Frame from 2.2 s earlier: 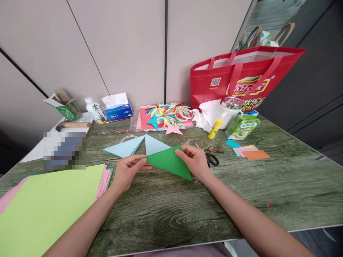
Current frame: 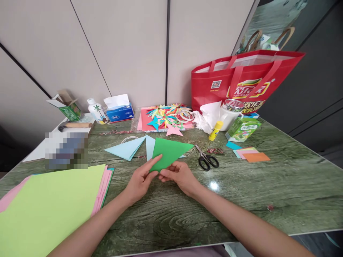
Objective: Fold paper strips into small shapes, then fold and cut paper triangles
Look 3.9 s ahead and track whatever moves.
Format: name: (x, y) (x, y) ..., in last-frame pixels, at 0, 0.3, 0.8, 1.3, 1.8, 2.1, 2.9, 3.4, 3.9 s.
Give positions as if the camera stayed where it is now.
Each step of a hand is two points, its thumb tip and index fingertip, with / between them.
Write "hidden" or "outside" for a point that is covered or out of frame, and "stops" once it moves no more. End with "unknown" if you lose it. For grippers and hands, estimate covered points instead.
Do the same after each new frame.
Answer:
left hand: (158, 171)/(162, 156) (159, 172)/(163, 157) (156, 170)/(160, 155) (157, 172)/(160, 154) (157, 173)/(161, 155) (158, 173)/(164, 168) (158, 173)/(163, 159) (154, 165)/(163, 157) (157, 171)/(163, 158)
right hand: (162, 172)/(162, 171) (161, 172)/(162, 169) (182, 147)/(183, 150) (182, 147)/(183, 147) (182, 148)/(184, 147) (182, 147)/(185, 149) (178, 152)/(179, 149) (176, 153)/(178, 152) (176, 153)/(176, 151)

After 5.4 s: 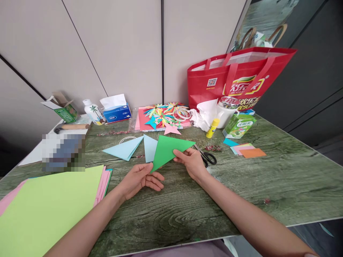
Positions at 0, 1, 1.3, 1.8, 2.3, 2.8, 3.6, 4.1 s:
green folded paper triangle: (169, 150) (168, 149) (168, 149) (168, 149) (165, 151) (163, 150) (161, 147) (161, 159)
left hand: (155, 165)/(160, 176) (156, 168)/(162, 177) (156, 168)/(161, 176) (159, 168)/(161, 172) (158, 170)/(160, 170) (157, 169)/(158, 169) (153, 167)/(155, 170) (149, 173)/(148, 178)
right hand: (174, 151)/(178, 152) (175, 151)/(178, 152) (175, 151)/(178, 152) (174, 151)/(176, 151) (172, 154)/(175, 155) (175, 152)/(179, 150) (178, 146)/(182, 146) (175, 161)/(178, 158)

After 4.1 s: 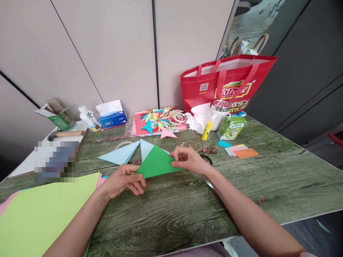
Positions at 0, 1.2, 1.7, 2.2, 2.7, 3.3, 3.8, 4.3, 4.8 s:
green folded paper triangle: (158, 163) (165, 166) (165, 167) (165, 166) (165, 165) (165, 164) (165, 165) (164, 162) (163, 162)
left hand: (146, 178)/(145, 183) (146, 172)/(148, 157) (145, 170)/(147, 158) (144, 170)/(145, 167) (144, 169)/(144, 168) (144, 169)/(143, 165) (140, 167)/(141, 164) stops
right hand: (171, 165)/(175, 162) (170, 178)/(164, 169) (170, 178)/(164, 170) (170, 178)/(165, 172) (169, 176)/(165, 174) (169, 176)/(165, 175) (169, 177)/(165, 174) stops

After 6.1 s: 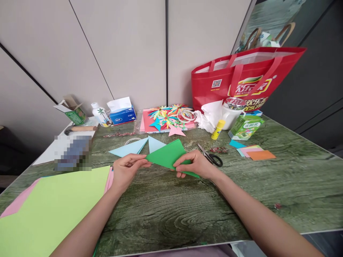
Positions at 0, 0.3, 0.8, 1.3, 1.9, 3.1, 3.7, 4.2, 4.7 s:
green folded paper triangle: (172, 156) (173, 157) (171, 158) (171, 157) (170, 156) (165, 151) (154, 153) (180, 200) (188, 204)
left hand: (147, 160)/(145, 158) (148, 158)/(146, 156) (147, 157)/(144, 154) (147, 157)/(144, 154) (147, 156)/(143, 153) (170, 157)/(170, 161) (160, 158)/(159, 161) (172, 187)/(180, 181) (170, 199)/(187, 193)
right hand: (176, 170)/(174, 168) (178, 172)/(173, 168) (183, 174)/(175, 167) (183, 175)/(175, 168) (179, 175)/(172, 169) (170, 172)/(165, 166) (173, 165)/(176, 158) (183, 154)/(181, 158) (184, 154)/(183, 155)

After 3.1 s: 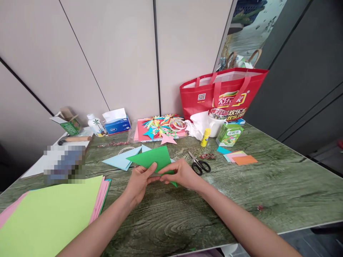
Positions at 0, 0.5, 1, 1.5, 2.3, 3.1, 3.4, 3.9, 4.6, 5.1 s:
green folded paper triangle: (156, 159) (146, 161) (167, 205) (174, 208) (142, 177) (135, 155) (134, 156) (135, 156) (139, 157) (139, 157)
black-handled scissors: (197, 163) (197, 163) (197, 163) (197, 163) (197, 163) (197, 163) (197, 163) (195, 166) (170, 163) (170, 166)
left hand: (160, 164)/(160, 168) (150, 165)/(150, 168) (160, 192)/(167, 186) (159, 204)/(173, 197) unknown
right hand: (160, 179)/(157, 174) (163, 172)/(165, 165) (171, 162)/(170, 165) (171, 162)/(171, 162) (169, 167)/(166, 165) (179, 161)/(179, 162) (196, 170)/(197, 163) (202, 172)/(197, 163) (159, 169)/(167, 164) (162, 170)/(166, 164)

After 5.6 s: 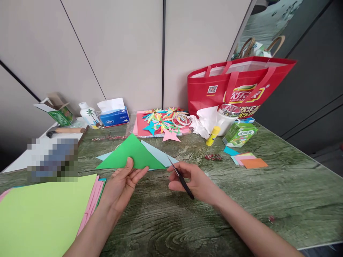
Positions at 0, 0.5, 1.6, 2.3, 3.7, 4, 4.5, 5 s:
green folded paper triangle: (132, 155) (132, 155) (133, 157) (133, 157) (140, 159) stops
black-handled scissors: (181, 178) (179, 185) (178, 183) (178, 184) (173, 166) (175, 167) stops
left hand: (131, 162)/(131, 164) (131, 163)/(131, 163) (132, 163)/(132, 164) (132, 163)/(132, 166) (140, 164)/(136, 174) (143, 164)/(141, 170) stops
right hand: (168, 187)/(168, 175) (171, 201)/(167, 186) (169, 200)/(168, 187) (169, 200)/(168, 187) (160, 174)/(166, 165) (162, 177)/(168, 166) (162, 176)/(170, 167) (164, 177)/(171, 166)

